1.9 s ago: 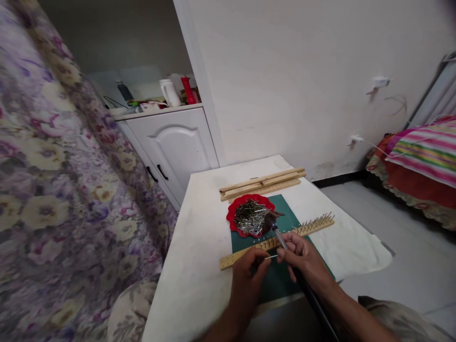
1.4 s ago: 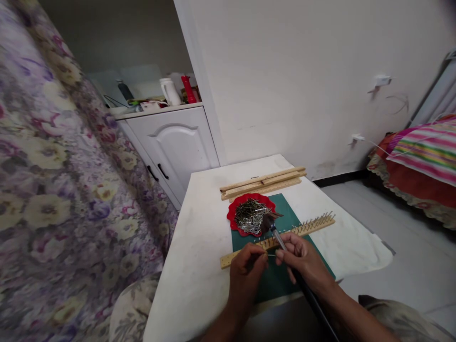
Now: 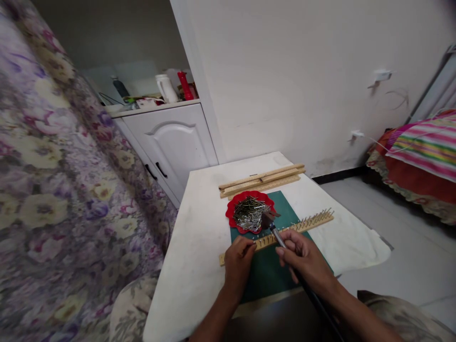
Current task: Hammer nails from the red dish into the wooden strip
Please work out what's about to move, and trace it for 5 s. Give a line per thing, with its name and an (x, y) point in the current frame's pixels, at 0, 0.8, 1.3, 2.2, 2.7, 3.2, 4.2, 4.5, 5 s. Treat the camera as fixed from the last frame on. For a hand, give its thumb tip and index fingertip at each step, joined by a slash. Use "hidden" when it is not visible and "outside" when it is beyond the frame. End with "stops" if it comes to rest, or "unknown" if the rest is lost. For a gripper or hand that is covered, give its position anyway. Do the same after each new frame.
claw hammer with black grip: (289, 256) (278, 266) (290, 255) (289, 246) (287, 245) (295, 246) (301, 248) (293, 249) (288, 253)
steel nail: hidden hidden hidden hidden hidden hidden (249, 218) (261, 238) (270, 246)
left hand: (254, 245)/(256, 249) (252, 249)/(255, 253) (250, 248)/(253, 249) (251, 220)/(254, 222) (231, 208)/(232, 208) (244, 221)/(247, 220) (247, 220)/(250, 221) (257, 242)/(260, 243) (269, 250)/(268, 247)
right hand: (276, 248)/(279, 246) (269, 266)/(270, 266) (280, 249)/(282, 249) (280, 242)/(283, 243) (278, 241)/(280, 242) (285, 238)/(286, 239) (288, 236)/(290, 237) (278, 234)/(280, 232) (274, 240)/(276, 238)

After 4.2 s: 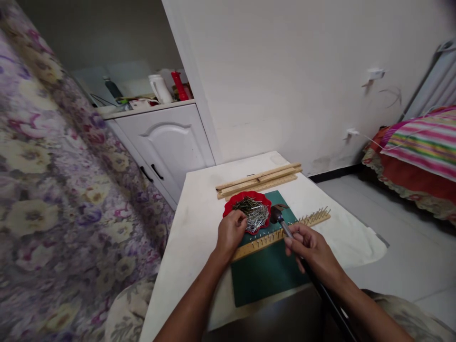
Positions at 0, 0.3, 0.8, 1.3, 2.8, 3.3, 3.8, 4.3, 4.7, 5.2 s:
claw hammer with black grip: (298, 249) (290, 251) (285, 254) (288, 255) (280, 260) (266, 269) (269, 267) (290, 248) (290, 248) (289, 252)
steel nail: (247, 219) (258, 240) (267, 248) (247, 244) (247, 246) hidden hidden hidden hidden hidden
left hand: (244, 221)/(247, 223) (254, 244)/(257, 245) (266, 252)/(265, 249) (244, 245)/(246, 247) (244, 247)/(247, 247) (242, 250)/(244, 254) (244, 249)/(247, 249) (246, 224)/(250, 223) (251, 221)/(252, 223) (238, 230)/(241, 231)
right hand: (285, 238)/(287, 238) (275, 235)/(277, 233) (271, 242)/(273, 239) (275, 243)/(278, 242) (268, 253)/(270, 250) (255, 267)/(257, 265) (260, 265)/(260, 262) (278, 241)/(280, 240) stops

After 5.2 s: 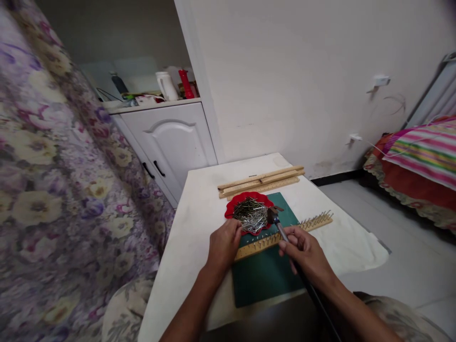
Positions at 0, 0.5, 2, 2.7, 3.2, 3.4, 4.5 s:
claw hammer with black grip: (293, 253) (292, 255) (290, 260) (277, 273) (281, 269) (286, 263) (290, 257)
steel nail: (242, 225) (272, 249) (250, 247) (251, 248) (251, 249) (251, 249) hidden
left hand: (241, 229)/(244, 231) (265, 253)/(265, 251) (248, 250)/(251, 252) (248, 253)/(249, 257) (249, 252)/(251, 254) (250, 252)/(252, 252) (242, 247)/(245, 247)
right hand: (280, 241)/(281, 238) (279, 243)/(281, 240) (276, 249)/(278, 246) (266, 273)/(267, 270) (271, 267)/(270, 264) (275, 260)/(276, 258) (279, 253)/(279, 250)

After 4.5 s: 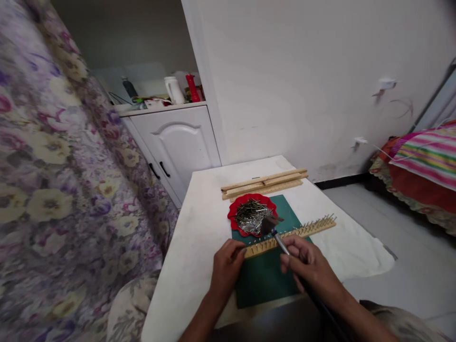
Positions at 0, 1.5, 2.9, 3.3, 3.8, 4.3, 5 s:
claw hammer with black grip: (291, 258) (290, 247) (269, 279) (290, 287) (286, 282) (283, 284) (255, 274)
steel nail: hidden hidden (231, 254) (242, 246) (245, 244) (245, 245) hidden
left hand: (244, 248)/(247, 248) (247, 223)/(253, 221) (229, 257)/(234, 255) (241, 248)/(244, 250) (243, 244)/(247, 246) (243, 246)/(247, 248) (242, 248)/(245, 252)
right hand: (281, 255)/(281, 252) (278, 233)/(280, 233) (260, 262)/(262, 255) (284, 276)/(280, 266) (282, 278)/(278, 265) (276, 278)/(274, 265) (246, 272)/(246, 258)

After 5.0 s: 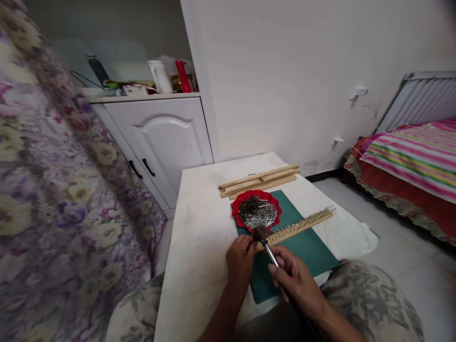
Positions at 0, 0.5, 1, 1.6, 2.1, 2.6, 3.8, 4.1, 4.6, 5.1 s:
claw hammer with black grip: (277, 267) (277, 267) (291, 272) (336, 260) (343, 264) (335, 261) (333, 257) (331, 258) (321, 264) (316, 263)
wooden strip studded with nails: (284, 235) (284, 235) (284, 235) (283, 233) (280, 249) (283, 252) stops
left hand: (253, 244)/(256, 247) (252, 243)/(257, 245) (253, 243)/(254, 239) (250, 252)/(250, 246) (253, 289)/(250, 281) (237, 278)/(240, 274) (292, 236)/(296, 242) (291, 238)/(295, 242) stops
right hand: (269, 266)/(264, 253) (270, 266)/(264, 254) (283, 270)/(278, 262) (333, 255)/(322, 242) (339, 258)/(326, 246) (330, 255)/(322, 243) (328, 251)/(320, 241) (327, 251)/(320, 243) (314, 259)/(305, 251) (310, 259)/(302, 250)

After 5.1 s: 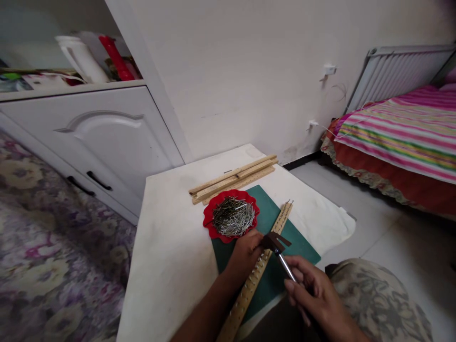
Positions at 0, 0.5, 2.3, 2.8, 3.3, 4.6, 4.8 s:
claw hammer with black grip: (294, 280) (298, 279) (332, 276) (328, 280) (310, 281) (298, 281) (294, 287)
wooden strip studded with nails: (260, 266) (260, 266) (258, 269) (264, 246) (265, 239) (274, 241) (274, 241)
steel nail: hidden hidden hidden hidden hidden (249, 257) (271, 282)
left hand: (265, 246)/(271, 251) (267, 246)/(272, 251) outside/(231, 320) (228, 291)/(234, 274) (226, 271)/(227, 258) (242, 256)/(241, 257) (264, 283)/(260, 283)
right hand: (286, 278)/(278, 263) (291, 279)/(284, 260) (329, 272)/(318, 254) (324, 279)/(313, 256) (302, 276)/(291, 265) (285, 275)/(283, 268) (280, 275)/(278, 271)

